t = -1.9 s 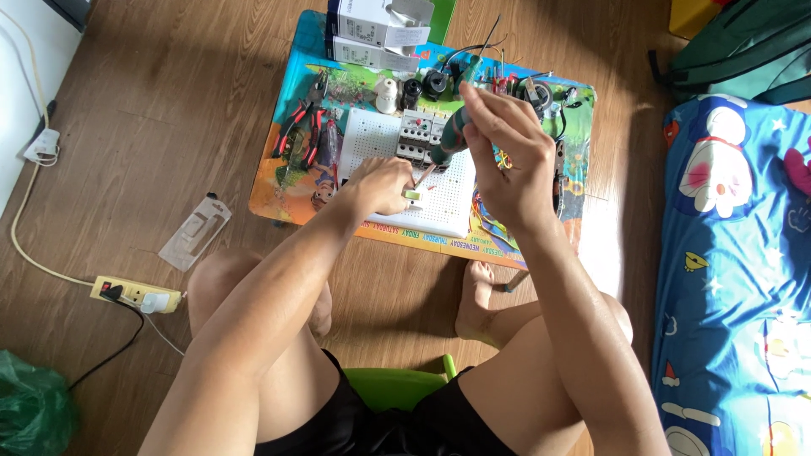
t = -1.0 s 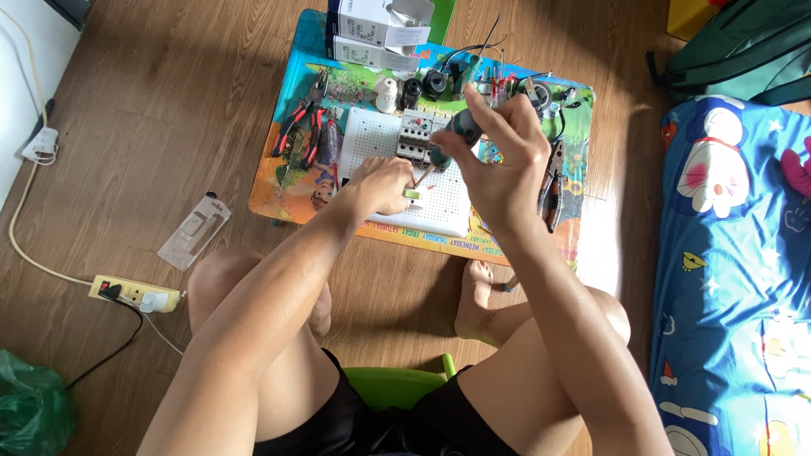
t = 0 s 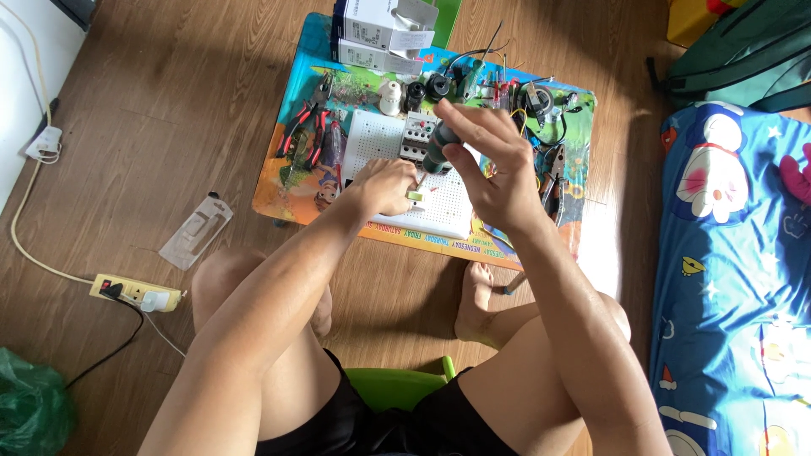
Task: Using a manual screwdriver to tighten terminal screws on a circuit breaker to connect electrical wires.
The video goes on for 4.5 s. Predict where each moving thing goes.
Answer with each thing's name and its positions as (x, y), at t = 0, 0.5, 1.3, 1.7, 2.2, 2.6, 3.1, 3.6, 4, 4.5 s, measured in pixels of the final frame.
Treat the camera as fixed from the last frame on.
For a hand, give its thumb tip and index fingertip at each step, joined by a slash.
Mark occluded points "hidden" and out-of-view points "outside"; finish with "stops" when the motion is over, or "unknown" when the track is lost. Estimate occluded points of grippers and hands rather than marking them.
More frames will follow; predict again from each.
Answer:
left hand: (405, 201)/(406, 193) (403, 199)/(403, 193) (399, 200)/(403, 196) (401, 199)/(408, 191) (401, 198)/(406, 192) (404, 199)/(408, 192) (401, 197)/(407, 192) (401, 198)/(405, 192) (403, 199)/(404, 192) (447, 171)/(450, 108)
right hand: (449, 145)/(440, 103) (458, 128)/(452, 91) (455, 133)/(446, 91) (422, 140)/(450, 102) (447, 145)/(446, 108) (422, 149)/(445, 112) (438, 142)/(450, 116) (456, 138)/(458, 107) (426, 151)/(450, 116) (435, 139)/(469, 83)

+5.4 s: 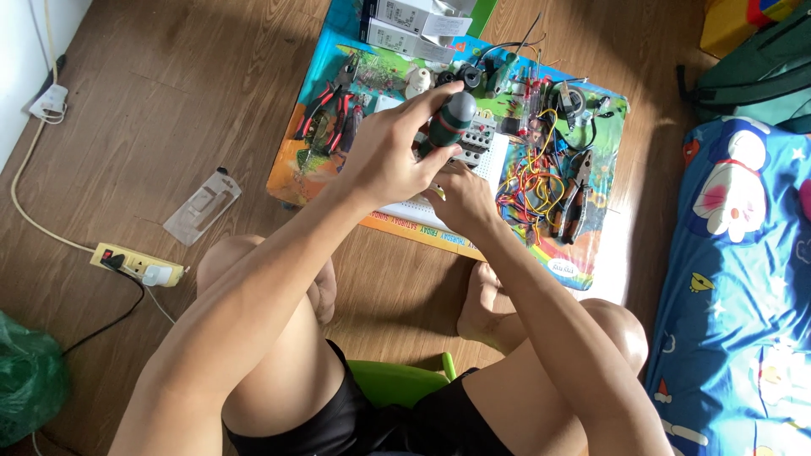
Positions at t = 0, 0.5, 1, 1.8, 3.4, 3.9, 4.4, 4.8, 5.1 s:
green and gray screwdriver: (442, 130) (438, 136) (437, 118) (432, 144) (411, 135) (422, 138) (419, 145) (427, 124) (421, 137)
left hand: (455, 147)/(457, 86) (459, 147)/(468, 96) (460, 122)/(476, 91) (451, 139)/(479, 109) (445, 118)/(457, 87) (435, 131)/(474, 72) (429, 128)/(467, 78) (463, 124)/(459, 105) (445, 126)/(469, 89)
right hand: (425, 193)/(424, 182) (438, 162)/(442, 162) (413, 195)/(414, 180) (415, 198)/(416, 191) unknown

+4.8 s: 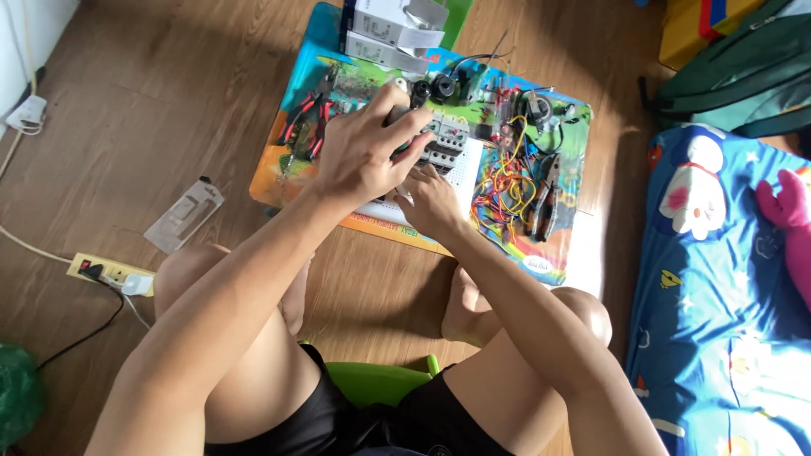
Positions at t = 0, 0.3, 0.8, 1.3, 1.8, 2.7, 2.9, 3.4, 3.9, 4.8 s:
left hand: (431, 133)/(426, 116) (412, 134)/(433, 101) (433, 133)/(440, 95) (416, 133)/(441, 89) (434, 124)/(438, 99) (434, 122)/(435, 96) (433, 122)/(434, 98) (435, 124)/(440, 98) (435, 125)/(436, 99) (437, 127)/(448, 94)

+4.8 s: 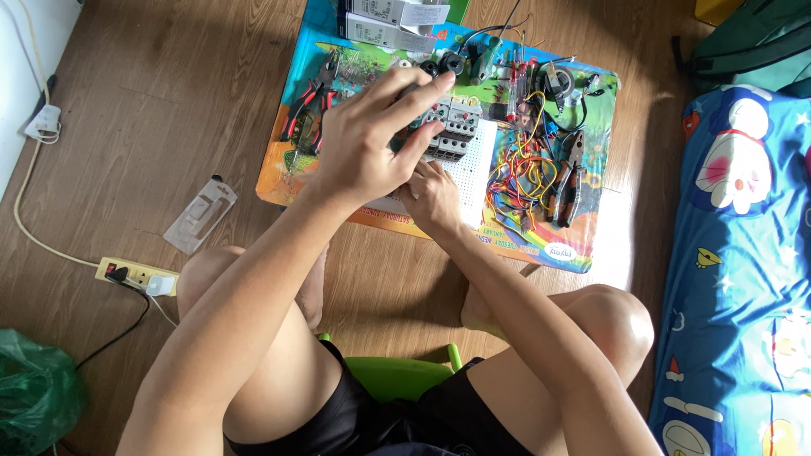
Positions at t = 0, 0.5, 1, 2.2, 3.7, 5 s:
green and gray screwdriver: (403, 132) (404, 128) (405, 122) (399, 132) (402, 130) (407, 116)
left hand: (438, 117)/(447, 79) (434, 109)/(442, 68) (452, 110)/(423, 76) (445, 121)/(426, 91) (445, 118)/(436, 80) (436, 118)/(432, 82)

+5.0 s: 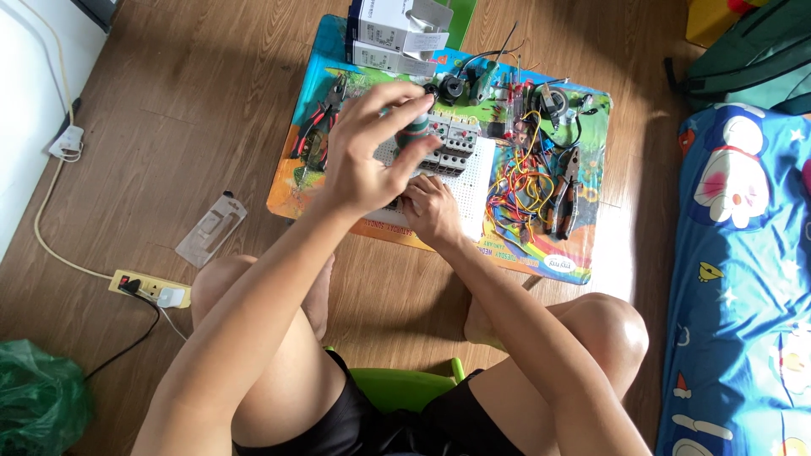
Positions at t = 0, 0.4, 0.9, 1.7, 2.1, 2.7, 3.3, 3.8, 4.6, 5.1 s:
green and gray screwdriver: (409, 132) (406, 127) (398, 129) (400, 123) (394, 121) (392, 121) (401, 143) (408, 138) (423, 147) (408, 144)
left hand: (435, 134)/(432, 102) (428, 120)/(416, 79) (434, 134)/(419, 98) (428, 129)/(417, 95) (421, 116)/(410, 91) (425, 124)/(407, 92) (424, 130)/(424, 104) (437, 131)/(432, 101) (450, 144)/(443, 109) (432, 137)/(439, 119)
right hand: (405, 199)/(403, 195) (404, 199)/(403, 196) (405, 198)/(403, 196) (389, 215)/(402, 191) (382, 212)/(398, 186) (384, 212)/(399, 188) (382, 212)/(399, 193) (384, 210)/(398, 190) (388, 207)/(403, 187) (382, 210)/(405, 199)

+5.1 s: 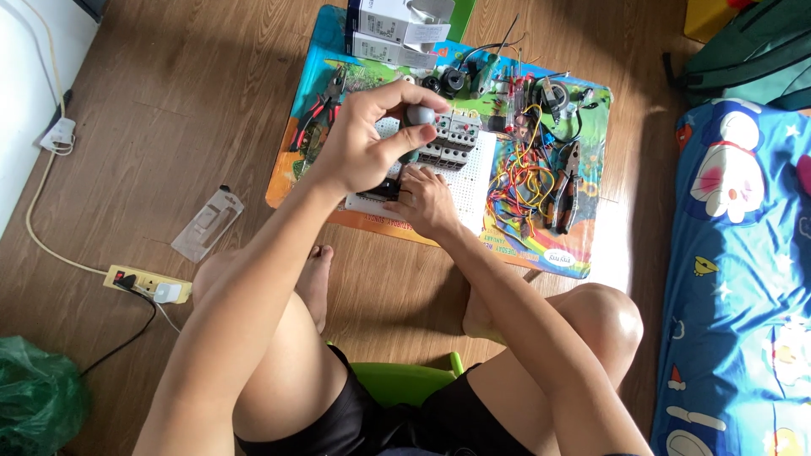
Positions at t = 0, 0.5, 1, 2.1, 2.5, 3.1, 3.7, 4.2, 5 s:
green and gray screwdriver: (413, 137) (407, 135) (410, 131) (411, 133) (417, 130) (411, 130) (413, 128) (408, 117) (409, 113)
left hand: (438, 130)/(445, 112) (437, 113)/(429, 82) (437, 123)/(444, 88) (434, 125)/(440, 90) (446, 127)/(434, 89) (434, 122)/(434, 83) (445, 110)/(435, 77) (436, 112)/(434, 79) (437, 117)/(434, 62)
right hand: (383, 205)/(406, 194) (384, 203)/(399, 175) (383, 206)/(397, 182) (383, 205)/(406, 192) (382, 203)/(396, 177) (384, 205)/(404, 191) (382, 202)/(397, 171) (384, 205)/(393, 182) (386, 205)/(396, 184)

